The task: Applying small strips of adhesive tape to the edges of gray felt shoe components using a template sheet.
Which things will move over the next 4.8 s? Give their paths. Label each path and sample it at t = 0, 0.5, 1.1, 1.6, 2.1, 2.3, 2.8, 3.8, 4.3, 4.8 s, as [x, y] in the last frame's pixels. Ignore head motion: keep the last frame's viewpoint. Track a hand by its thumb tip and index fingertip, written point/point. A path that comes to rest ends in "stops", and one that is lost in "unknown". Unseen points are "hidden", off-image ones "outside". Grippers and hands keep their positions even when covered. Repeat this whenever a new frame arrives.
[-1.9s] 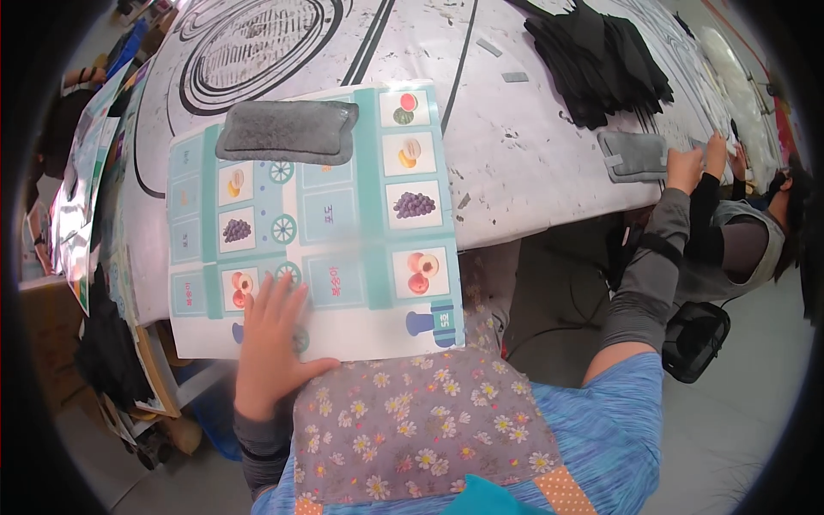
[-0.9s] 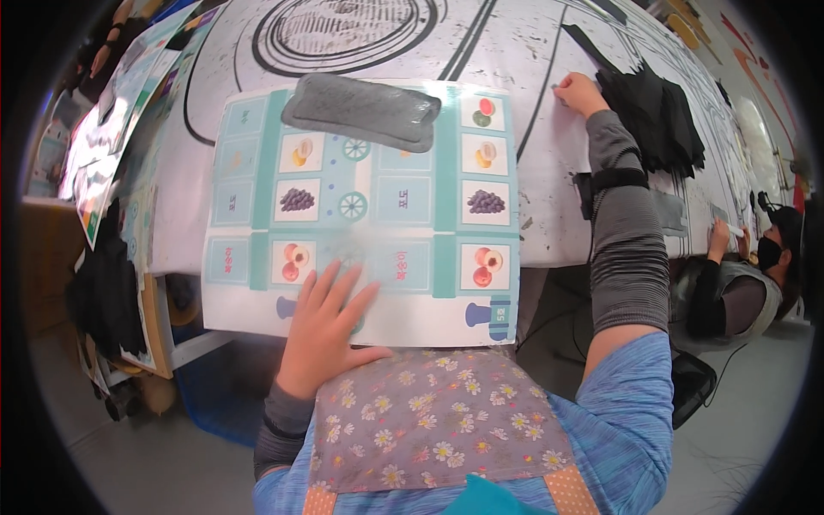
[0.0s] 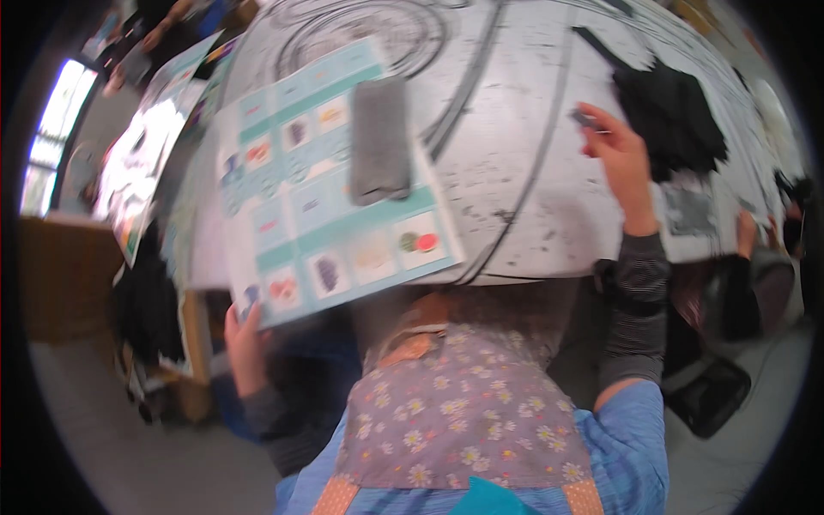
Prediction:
laminated fruit template sheet: [322, 193] [339, 194] [409, 208] [409, 214] [401, 213] stops
gray felt shoe piece: [380, 139] [369, 261] [387, 286] [409, 283] [407, 274] stops
small gray tape strip: [585, 120] [622, 188] [568, 235] [539, 247] [454, 347] [459, 347] [515, 271] [473, 284] stops
small gray tape strip: [596, 126] [620, 188] [576, 246] [542, 257] [496, 348] [501, 343] hidden hidden hidden [420, 307]
left hand: [256, 309]/[247, 301] [205, 218]/[213, 198] [320, 179]/[334, 144] [353, 359]/[363, 345] [449, 371]/[459, 333] [452, 363]/[461, 341] [457, 372]/[459, 354] [459, 328]/[450, 322] [461, 319]/[454, 314] [430, 321]/[438, 315]
right hand: [584, 131]/[580, 105] [593, 190]/[595, 182] [579, 257]/[579, 235] [551, 271]/[556, 254] [468, 355]/[463, 346] [480, 354]/[473, 344] [542, 273]/[544, 261] [492, 289]/[513, 286] [488, 285]/[506, 280] [450, 344]/[441, 343]

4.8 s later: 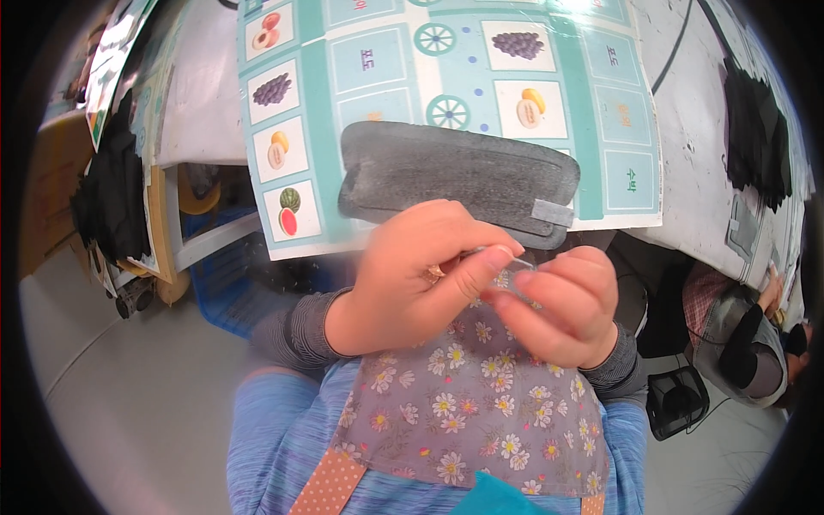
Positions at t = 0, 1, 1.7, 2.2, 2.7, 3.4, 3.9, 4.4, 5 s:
laminated fruit template sheet: [451, 88] [451, 88] [451, 88] [451, 88] [451, 88] [451, 88] [451, 88] [451, 88] [320, 34]
gray felt shoe piece: [458, 180] [458, 180] [458, 180] [458, 180] [458, 180] [458, 180] [478, 179] [689, 142] [713, 144]
small gray tape strip: [552, 212] [552, 212] [552, 212] [552, 212] [552, 212] [552, 212] [571, 218] [729, 204] [736, 203]
small gray tape strip: [512, 260] [325, 181] [341, 179] [355, 177] [361, 183] [361, 183] [384, 193] [647, 104] [696, 100]
left hand: [498, 266]/[509, 258] [371, 268]/[337, 236] [362, 254]/[345, 227] [366, 246]/[374, 186] [371, 246]/[387, 187] [353, 242]/[369, 182] [359, 242]/[344, 175] [235, 184]/[240, 179] [196, 195]/[201, 167]
right hand: [507, 296]/[506, 302] [402, 216]/[382, 187] [406, 207]/[390, 178] [414, 213]/[402, 185] [625, 196]/[623, 185] [561, 222]/[569, 222] [570, 217]/[598, 195] [735, 208]/[738, 206] [747, 200]/[741, 199]

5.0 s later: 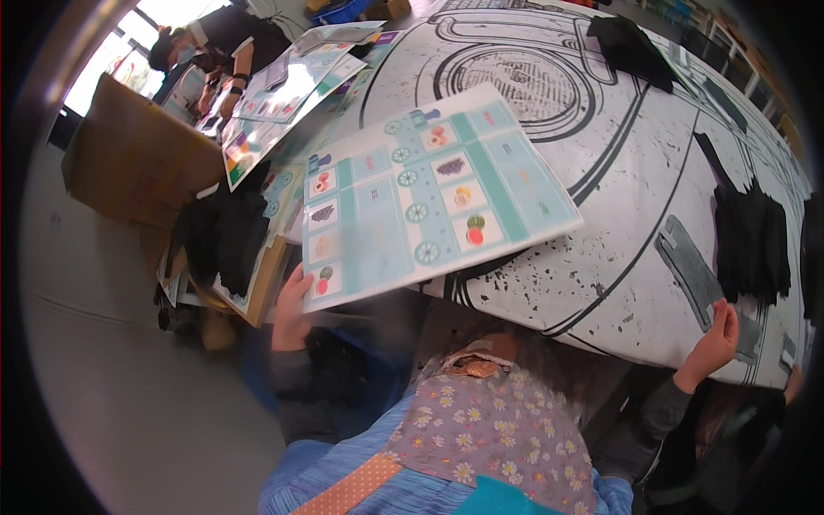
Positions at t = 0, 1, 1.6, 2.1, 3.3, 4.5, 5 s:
laminated fruit template sheet: [425, 200] [404, 151] [404, 151] [409, 138] [295, 175] stops
laminated fruit template sheet: [290, 80] [283, 83] [286, 77] [279, 67] [292, 74] [488, 202] [488, 202]
gray felt shoe piece: [277, 73] [266, 75] [267, 75] [261, 65] [242, 46] [524, 134] [524, 134]
gray felt shoe piece: hidden [289, 46] [290, 48] [284, 36] outside [548, 206] [548, 206]
gray felt shoe piece: hidden [333, 38] [332, 34] [323, 11] outside [447, 246] [447, 246]
left hand: [310, 275]/[317, 257] [273, 109]/[285, 114] [286, 96]/[288, 93] [290, 95]/[285, 90] [222, 182]/[227, 154] [279, 289]/[285, 277] [314, 296]/[318, 287]
right hand: [725, 304]/[721, 306] [407, 238]/[398, 245] [368, 253]/[363, 269] [401, 205]/[405, 199] [444, 85]/[428, 103] [511, 313]/[504, 323] [689, 235]/[695, 233]

